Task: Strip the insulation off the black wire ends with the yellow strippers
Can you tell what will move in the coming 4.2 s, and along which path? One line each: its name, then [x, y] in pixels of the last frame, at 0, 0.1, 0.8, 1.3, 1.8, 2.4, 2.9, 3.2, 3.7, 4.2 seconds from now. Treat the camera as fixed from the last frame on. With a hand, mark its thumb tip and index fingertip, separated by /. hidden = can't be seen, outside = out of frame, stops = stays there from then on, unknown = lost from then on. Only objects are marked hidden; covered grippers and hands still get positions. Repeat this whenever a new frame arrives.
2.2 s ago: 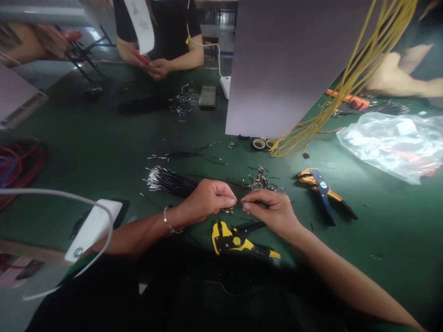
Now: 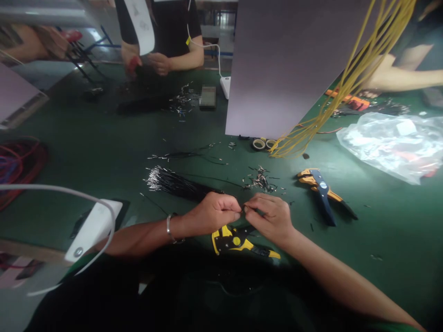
yellow and black wire strippers: [239, 242] [239, 242] [239, 242] [239, 242] [239, 242] [239, 242] [243, 243] [271, 231] [274, 204] [266, 214]
thin black wire: [242, 208] [242, 209] [243, 220] [238, 200] [240, 201] [231, 184] [230, 183] [230, 184] [231, 186] [236, 190]
left hand: [240, 216]/[238, 220] [239, 215]/[239, 220] [241, 221]/[241, 226] [238, 201]/[236, 205] [238, 204]/[239, 204] [229, 186]/[230, 188] [226, 184]/[229, 187] [227, 184]/[228, 188] [227, 185]/[230, 187] [228, 191]/[234, 196]
right hand: [248, 206]/[241, 214] [248, 205]/[242, 215] [262, 194]/[257, 203] [261, 189]/[260, 195] [251, 198]/[250, 194] [244, 222]/[242, 217] [257, 250]/[241, 233] [282, 242]/[258, 225] [275, 228]/[260, 197] [266, 237]/[252, 219]

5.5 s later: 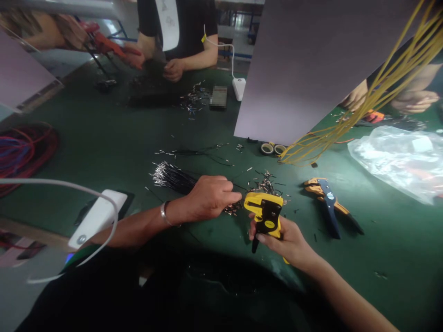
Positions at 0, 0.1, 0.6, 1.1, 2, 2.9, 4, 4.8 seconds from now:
yellow and black wire strippers: [269, 222] [269, 222] [268, 224] [266, 224] [263, 225] [260, 227] [254, 227] [255, 229]
thin black wire: [242, 196] [242, 196] [243, 198] [241, 189] [239, 186] [236, 170] [234, 182] [232, 180]
left hand: [231, 196]/[233, 201] [231, 196]/[233, 201] [231, 197]/[233, 203] [231, 191]/[238, 192] [229, 173]/[236, 174] [230, 176]/[233, 177] [230, 184]/[228, 186] [229, 184]/[228, 185]
right hand: [257, 234]/[252, 224] [257, 234]/[252, 227] [257, 234]/[255, 231] [258, 231]/[255, 233] [257, 230]/[254, 227] [252, 232]/[250, 227] [252, 233]/[247, 227] [253, 235]/[248, 231]

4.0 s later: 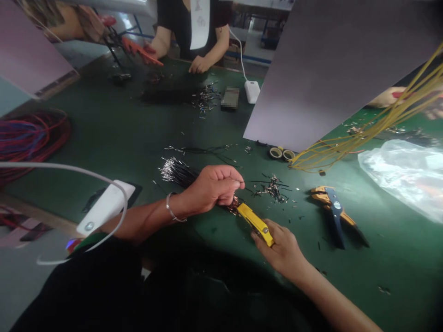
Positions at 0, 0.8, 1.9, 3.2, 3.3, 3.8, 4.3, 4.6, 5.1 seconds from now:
yellow and black wire strippers: [260, 229] [261, 230] [273, 225] [258, 235] [258, 242] [239, 245] stops
thin black wire: [246, 182] [243, 180] [235, 164] [238, 166] [239, 166] [244, 177] [248, 184] [251, 191] [252, 194]
left hand: [242, 183]/[240, 185] [240, 184]/[239, 185] [231, 170]/[230, 170] [231, 170]/[232, 173] [232, 170]/[233, 173] [237, 180]/[239, 183] [241, 186]/[243, 189] [245, 193]/[246, 196] [247, 196]/[247, 199]
right hand: [257, 235]/[252, 228] [258, 236]/[254, 232] [258, 232]/[257, 230] [251, 249]/[249, 246] [254, 254]/[249, 241] [248, 250]/[239, 231] [252, 234]/[248, 222] [238, 220]/[232, 214] [240, 225]/[238, 239]

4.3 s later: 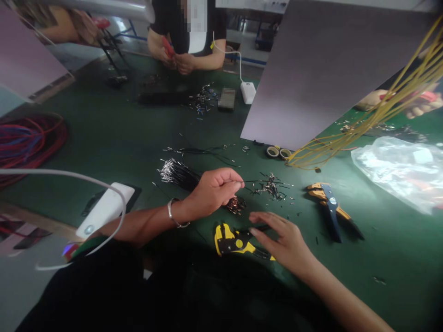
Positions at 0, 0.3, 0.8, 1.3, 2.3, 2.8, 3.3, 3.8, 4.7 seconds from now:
thin black wire: [247, 182] [250, 189] [251, 192] [249, 192] [247, 187] [247, 181] [248, 184] [249, 186] [258, 210]
left hand: [240, 184]/[242, 187] [244, 191]/[246, 194] [246, 194]/[247, 197] [244, 195]/[245, 196] [245, 191]/[243, 193] [244, 186]/[242, 187] [244, 188]/[243, 189] [245, 190]/[245, 192] [252, 212]/[252, 213]
right hand: [253, 231]/[248, 219] [238, 218]/[233, 212] [240, 223]/[239, 237] [246, 226]/[243, 239] [249, 223]/[246, 231] [246, 222]/[241, 226] [245, 221]/[238, 227] [246, 222]/[240, 227] [253, 218]/[255, 233]

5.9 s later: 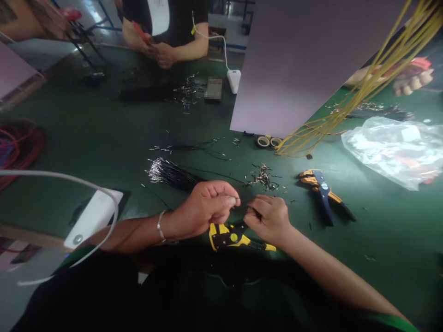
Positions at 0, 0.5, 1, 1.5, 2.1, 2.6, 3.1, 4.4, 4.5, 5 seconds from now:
thin black wire: [240, 200] [229, 174] [228, 174] [229, 175] [230, 172] [234, 180] [237, 188] [243, 203] [243, 203] [231, 176]
left hand: [239, 199]/[236, 202] [225, 173]/[224, 174] [224, 172]/[223, 173] [226, 175]/[225, 176] [229, 179]/[229, 180] [234, 186]/[233, 187] [236, 190]/[236, 192] [242, 206]/[240, 208] [240, 202]/[239, 204] [227, 178]/[228, 179]
right hand: [252, 208]/[251, 220] [247, 207]/[242, 212] [245, 207]/[241, 207] [240, 209]/[237, 207] [241, 208]/[234, 209] [244, 207]/[237, 211] [245, 207]/[238, 211] [260, 197]/[258, 209] [275, 185]/[269, 194] [269, 178]/[263, 174]

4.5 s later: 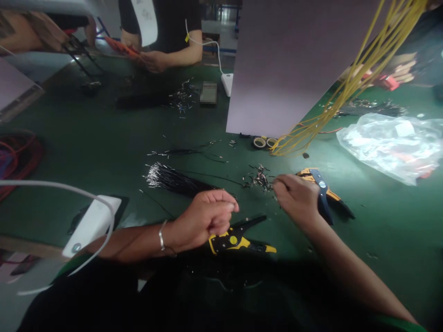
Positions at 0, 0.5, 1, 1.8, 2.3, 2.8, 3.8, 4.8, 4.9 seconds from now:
yellow and black wire strippers: [235, 241] [235, 241] [235, 241] [235, 241] [235, 241] [235, 240] [265, 192] [255, 189] [254, 190]
thin black wire: [238, 205] [226, 179] [228, 180] [226, 170] [219, 162] [217, 161] [211, 158] [220, 167] [221, 168]
left hand: [236, 204]/[235, 206] [222, 180]/[222, 181] [224, 183]/[224, 183] [225, 177]/[228, 179] [219, 170]/[220, 172] [218, 169]/[219, 170] [214, 164]/[216, 166] [221, 172]/[222, 174] [223, 174]/[224, 176]
right hand: [271, 186]/[265, 195] [265, 179]/[259, 175] [246, 203]/[238, 192] [248, 198]/[247, 205] [260, 190]/[259, 195] [246, 254]/[234, 227] [278, 216]/[256, 193] [255, 211]/[244, 194] [253, 210]/[242, 194]

